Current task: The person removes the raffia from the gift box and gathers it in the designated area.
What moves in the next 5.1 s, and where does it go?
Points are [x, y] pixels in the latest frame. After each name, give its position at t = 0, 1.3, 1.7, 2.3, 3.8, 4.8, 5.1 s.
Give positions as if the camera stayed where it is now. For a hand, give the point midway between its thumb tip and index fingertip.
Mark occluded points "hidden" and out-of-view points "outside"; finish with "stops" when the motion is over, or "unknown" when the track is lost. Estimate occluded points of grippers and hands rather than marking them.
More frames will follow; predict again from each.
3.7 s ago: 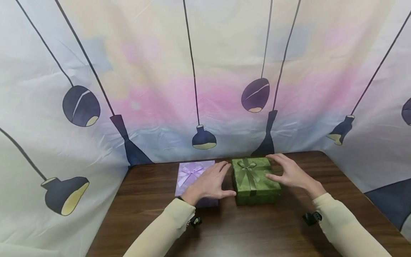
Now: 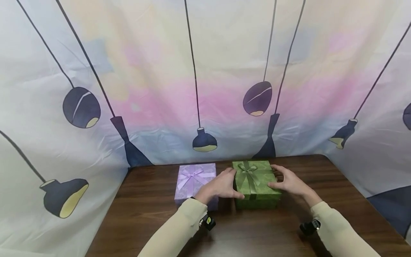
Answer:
green gift box lid with bow: [256, 178] [256, 178] [257, 176] [257, 176] [262, 184] [265, 194] [266, 198]
left hand: [236, 183] [236, 183] [237, 180] [237, 180] [241, 189] [241, 199] [242, 204]
right hand: [266, 175] [266, 173] [267, 171] [267, 171] [276, 178] [279, 183] [278, 187]

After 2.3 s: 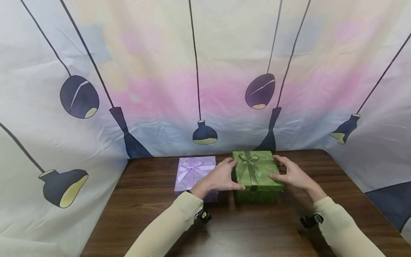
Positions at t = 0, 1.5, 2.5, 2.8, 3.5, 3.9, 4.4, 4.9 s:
green gift box lid with bow: [258, 169] [262, 177] [265, 187] [266, 191] [268, 202] [269, 213] [269, 220] [267, 225]
left hand: [237, 173] [241, 182] [241, 192] [242, 196] [243, 209] [243, 221] [245, 229] [244, 233]
right hand: [268, 164] [276, 172] [279, 177] [278, 181] [279, 190] [280, 198] [280, 206] [278, 211]

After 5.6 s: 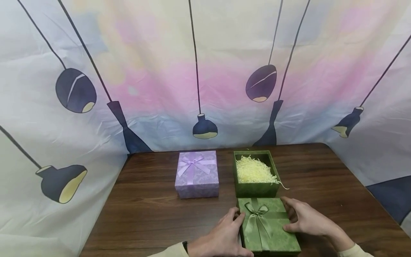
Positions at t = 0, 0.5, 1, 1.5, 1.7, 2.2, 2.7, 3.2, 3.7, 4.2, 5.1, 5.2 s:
left hand: [245, 234] [246, 236] [246, 238] [246, 237] [245, 237] [243, 222] [238, 205] [236, 187] [234, 174] [233, 170] stops
right hand: [276, 212] [277, 214] [277, 215] [277, 215] [276, 214] [277, 207] [280, 200] [277, 192] [274, 185] [268, 180] [260, 171] [258, 170]

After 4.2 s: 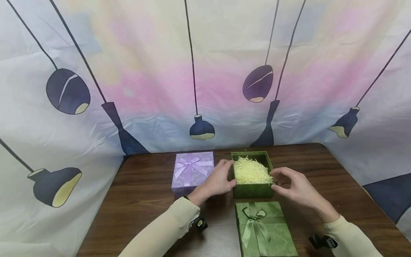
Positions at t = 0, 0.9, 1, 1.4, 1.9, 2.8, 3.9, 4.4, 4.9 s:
pale yellow raffia bunch: [251, 171] [251, 171] [251, 171] [251, 171] [251, 171] [245, 173] [244, 176] stops
right hand: [266, 181] [257, 172] [255, 171] [250, 170] [245, 170] [239, 175] [237, 179] stops

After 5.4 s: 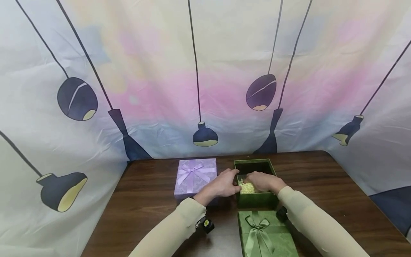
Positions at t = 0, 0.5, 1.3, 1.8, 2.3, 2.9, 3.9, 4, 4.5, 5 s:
pale yellow raffia bunch: [247, 187] [247, 188] [248, 185] [249, 183] [249, 182] [249, 181] [251, 179] [252, 179] [252, 178] [256, 176]
right hand: [245, 188] [244, 189] [239, 190] [241, 186] [240, 186] [238, 181] [240, 179] [240, 179] [242, 178] [246, 173]

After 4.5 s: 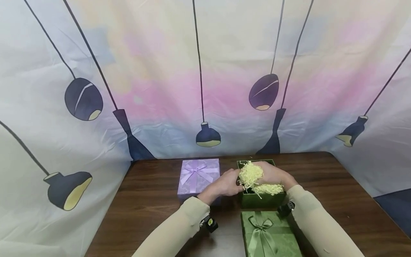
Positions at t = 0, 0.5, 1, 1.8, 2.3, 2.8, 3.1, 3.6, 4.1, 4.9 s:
pale yellow raffia bunch: [256, 178] [259, 177] [262, 175] [269, 171] [274, 171] [281, 172] [283, 172] [288, 173] [295, 174] [302, 178]
right hand: [245, 178] [249, 173] [251, 171] [261, 163] [267, 162] [272, 163] [274, 164] [278, 166] [284, 166] [295, 168]

